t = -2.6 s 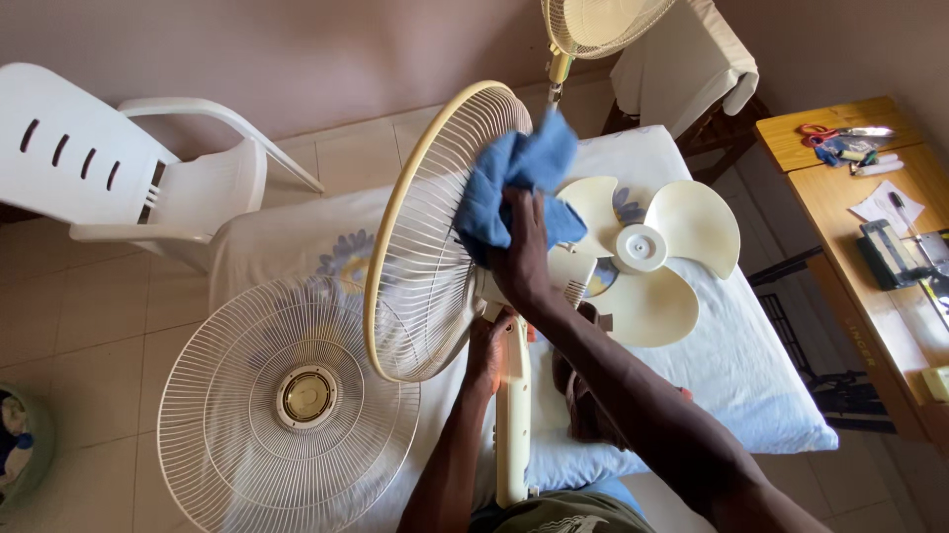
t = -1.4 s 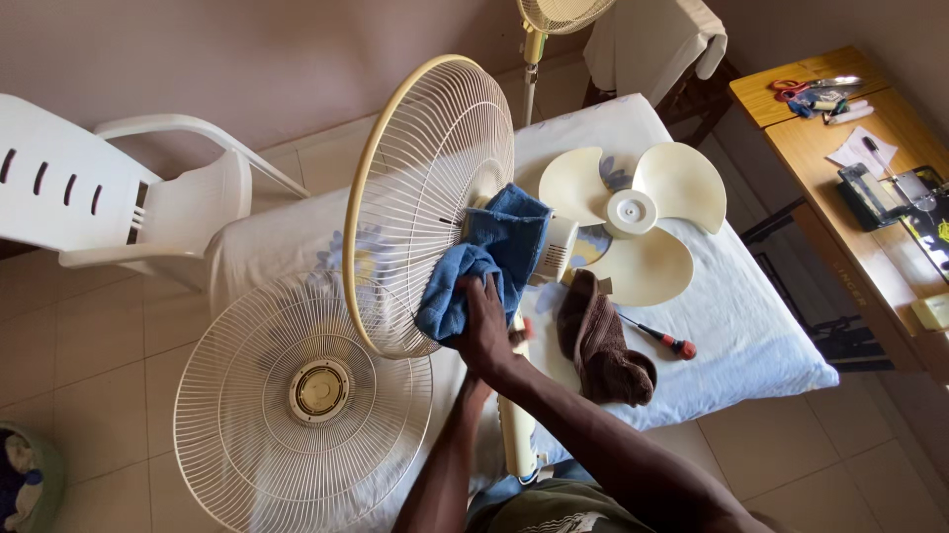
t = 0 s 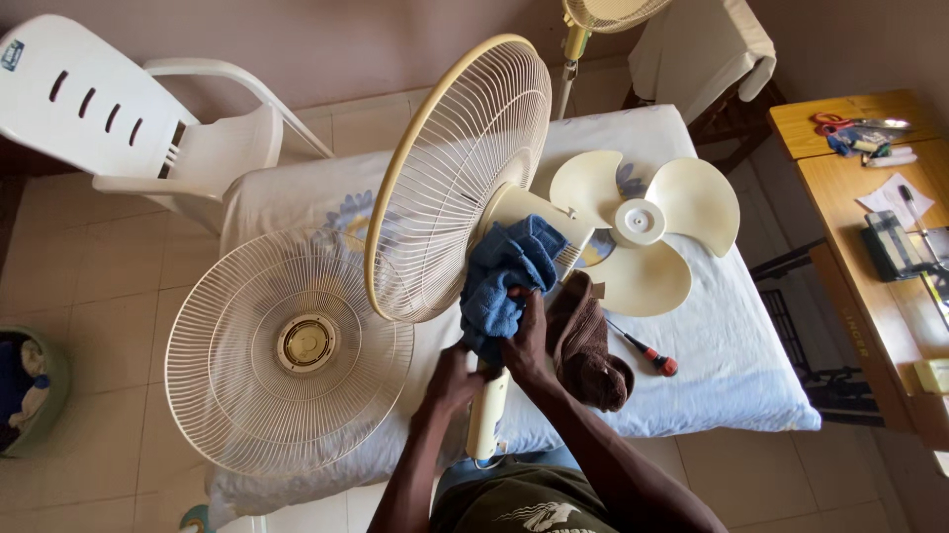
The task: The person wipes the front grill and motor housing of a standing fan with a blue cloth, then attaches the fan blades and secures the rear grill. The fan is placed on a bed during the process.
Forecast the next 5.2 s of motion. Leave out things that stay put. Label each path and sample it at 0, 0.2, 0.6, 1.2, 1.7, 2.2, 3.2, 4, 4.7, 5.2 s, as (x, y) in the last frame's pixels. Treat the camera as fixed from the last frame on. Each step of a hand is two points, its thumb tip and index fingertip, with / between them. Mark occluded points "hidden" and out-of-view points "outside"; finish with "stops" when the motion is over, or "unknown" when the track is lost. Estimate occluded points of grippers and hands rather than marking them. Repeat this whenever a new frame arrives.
cream fan body with attached wire grill: (489, 222) (500, 215) (493, 206) (479, 212) (476, 214) (477, 215) (467, 217) (472, 213) (468, 210) (464, 204)
blue cloth: (504, 278) (505, 278) (502, 269) (439, 314) (447, 307) (434, 303) (439, 313) (431, 347) (439, 318) (444, 240)
left hand: (487, 360)/(481, 344) (417, 337)/(381, 326) (416, 311)/(408, 301) (401, 308)/(396, 302) (396, 319)/(392, 311) (401, 316)/(400, 305) (394, 319)/(396, 313) (395, 318)/(395, 310) (394, 323)/(393, 321) (402, 318)/(394, 322)
right hand: (491, 313)/(510, 294) (492, 310)/(511, 293) (481, 309)/(502, 287) (447, 317)/(453, 300) (461, 304)/(465, 297) (420, 319)/(448, 293) (415, 319)/(442, 274) (451, 313)/(467, 310) (465, 289)/(466, 283) (427, 256)/(448, 223)

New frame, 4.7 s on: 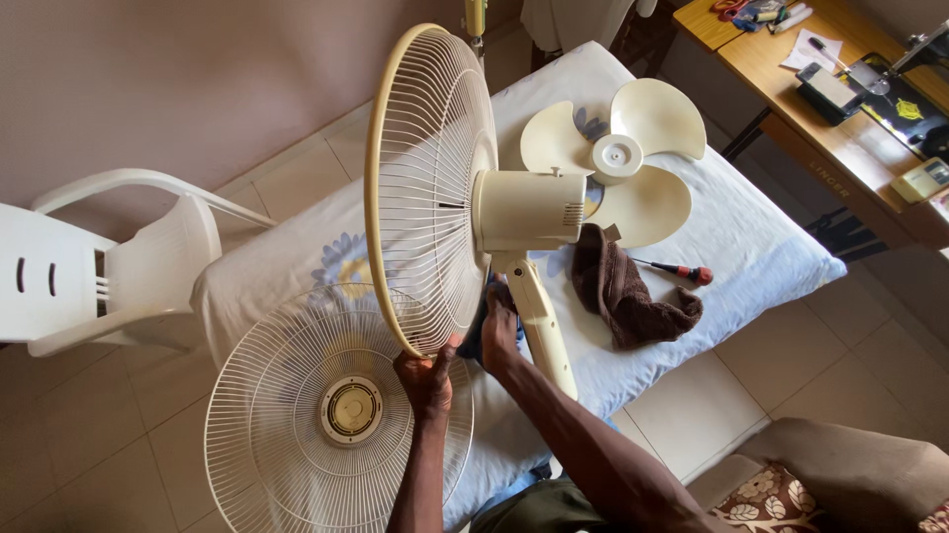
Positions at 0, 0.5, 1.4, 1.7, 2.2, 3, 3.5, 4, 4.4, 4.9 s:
cream fan body with attached wire grill: (480, 210) (471, 206) (491, 205) (511, 207) (459, 222) (461, 230) (472, 226) (493, 226) stops
blue cloth: (480, 326) (485, 241) (438, 256) (443, 221) (488, 199) (509, 222) (521, 182) (520, 114) (495, 135) (519, 103)
left hand: (455, 343)/(451, 343) (458, 336)/(449, 344) (436, 318)/(414, 314) (420, 311)/(412, 316) (419, 312)/(410, 322) (555, 301)/(508, 289) (547, 280)/(515, 270) (552, 279)/(528, 265) (555, 280)/(535, 262) (555, 284)/(535, 270)
right hand: (495, 288)/(489, 284) (476, 262)/(481, 224) (443, 248)/(421, 222) (441, 226)/(418, 200) (466, 140)/(458, 110) (493, 179)/(487, 139) (520, 127)/(512, 92) (512, 119)/(509, 72) (510, 140)/(500, 123) (493, 62)/(490, 45)

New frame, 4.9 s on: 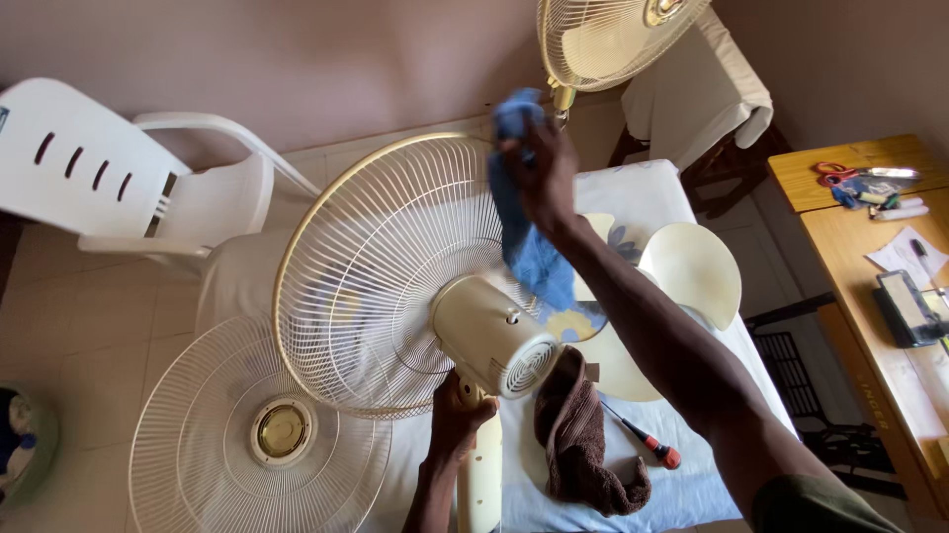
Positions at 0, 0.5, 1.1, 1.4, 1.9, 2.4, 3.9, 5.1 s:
cream fan body with attached wire grill: (460, 311) (452, 300) (444, 305) (443, 309) (449, 313) (451, 315) (453, 313) (434, 316)
blue cloth: (519, 207) (543, 291) (534, 319) (579, 296) (552, 389) (572, 362) (505, 337) (543, 356)
left hand: (496, 400)/(486, 374) (485, 398)/(478, 369) (479, 406)/(479, 379) (478, 413)/(477, 382) (485, 416)/(483, 394) (481, 417)/(484, 387) (486, 408)/(491, 387) (471, 414)/(475, 386)
right hand: (504, 156)/(506, 139) (510, 297)/(527, 267) (514, 314)/(513, 302) (599, 220)/(603, 216) (526, 350)/(534, 342) (559, 327)/(573, 320) (492, 312)/(490, 286) (560, 310)/(564, 302)

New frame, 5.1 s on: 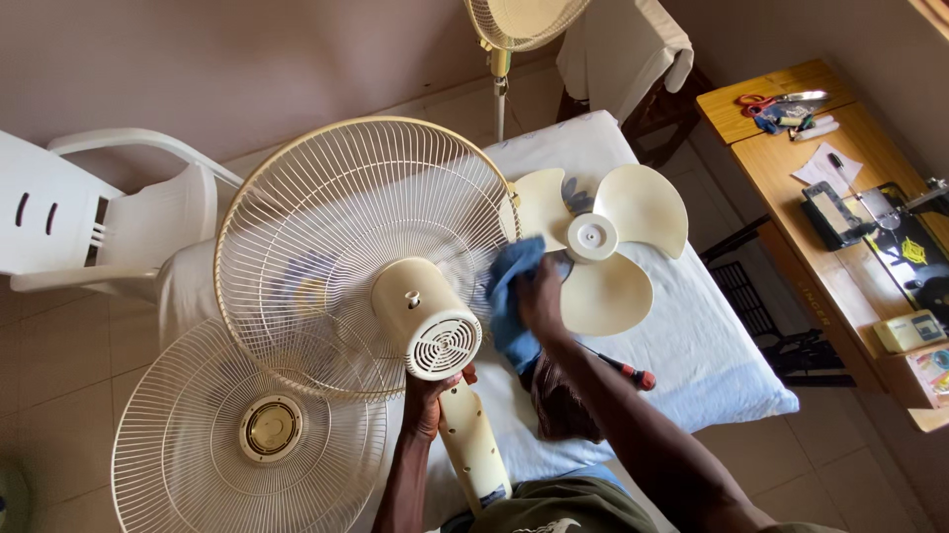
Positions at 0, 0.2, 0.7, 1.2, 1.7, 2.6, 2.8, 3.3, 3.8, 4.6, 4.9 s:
blue cloth: (512, 296) (526, 292) (493, 238) (477, 212) (468, 204) (519, 329) (517, 365) (549, 456) stops
brown towel: (560, 403) (560, 403) (560, 403) (560, 403) (560, 403) (560, 403) (560, 403) (565, 381) (553, 380) (544, 394) (590, 327)
left hand: (459, 375)/(458, 350) (457, 376)/(459, 353) (465, 379)/(469, 356) (461, 380)/(469, 364) (462, 383)/(468, 365) (467, 384)/(472, 361) (460, 385)/(465, 363) (449, 377)/(467, 378) (443, 371)/(474, 373) stops
right hand: (529, 270)/(532, 263) (575, 228)/(555, 230) (518, 233)/(507, 206) (490, 185)/(480, 144) (452, 212)/(453, 184) (511, 331)/(517, 306) (494, 387)/(488, 360) (563, 401)/(550, 368) (500, 339)/(512, 313) (495, 366)/(490, 348) (576, 299)/(580, 289)

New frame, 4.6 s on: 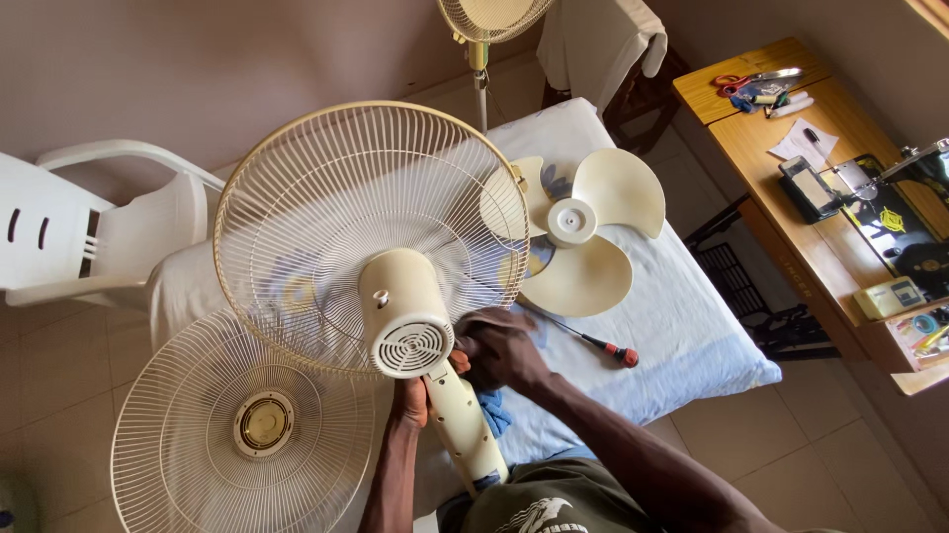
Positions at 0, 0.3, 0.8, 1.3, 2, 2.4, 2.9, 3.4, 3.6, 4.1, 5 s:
brown towel: (486, 338) (545, 288) (477, 317) (499, 292) (497, 279) (502, 295) (505, 322) (499, 295) (489, 263) (488, 256) (378, 164)
left hand: (415, 349)/(452, 352) (420, 346)/(451, 359) (418, 344)/(446, 352) (419, 345)/(447, 347) (417, 347)/(445, 350) (418, 345)/(446, 353) (410, 348)/(442, 352) (415, 346)/(442, 353) (420, 346)/(445, 353) (424, 349)/(446, 354) (439, 347)/(455, 349)
right hand: (477, 347)/(471, 330) (555, 280)/(558, 271) (469, 325)/(475, 299) (498, 292)/(503, 258) (503, 298)/(499, 255) (502, 290)/(499, 253) (507, 306)/(498, 276) (510, 269)/(528, 245) (496, 255)/(517, 234) (496, 255)/(498, 222) (430, 204)/(406, 175)

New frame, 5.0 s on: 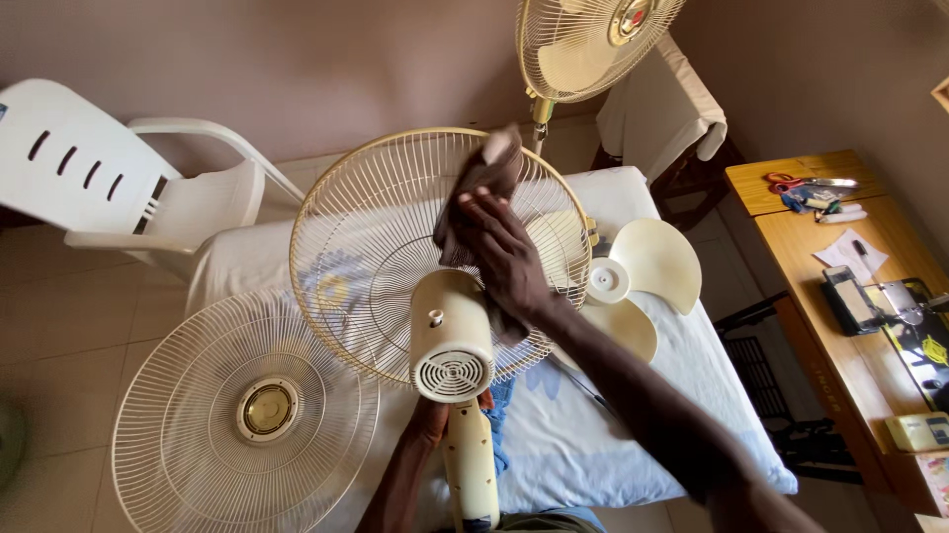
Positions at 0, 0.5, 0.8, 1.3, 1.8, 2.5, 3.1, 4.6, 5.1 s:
cream fan body with attached wire grill: (448, 296) (447, 306) (451, 311) (461, 323) (455, 308) (437, 303) (445, 300) (440, 298) (431, 297)
brown towel: (477, 200) (360, 201) (301, 243) (341, 325) (381, 222) (511, 345) hidden (486, 352) (475, 347)
left hand: (468, 378)/(482, 383) (466, 375)/(477, 378) (467, 375)/(477, 376) (471, 374)/(480, 376) (470, 369)/(479, 373) (456, 380)/(466, 372) (475, 384)/(468, 354) (483, 368)/(436, 349) (477, 364)/(434, 354)
right hand: (494, 240)/(479, 209) (389, 264)/(378, 258) (302, 267)/(286, 269) (347, 353)/(274, 317) (409, 264)/(406, 252) (507, 339)/(510, 336) (501, 351)/(507, 327) (478, 355)/(477, 344) (459, 344)/(457, 333)

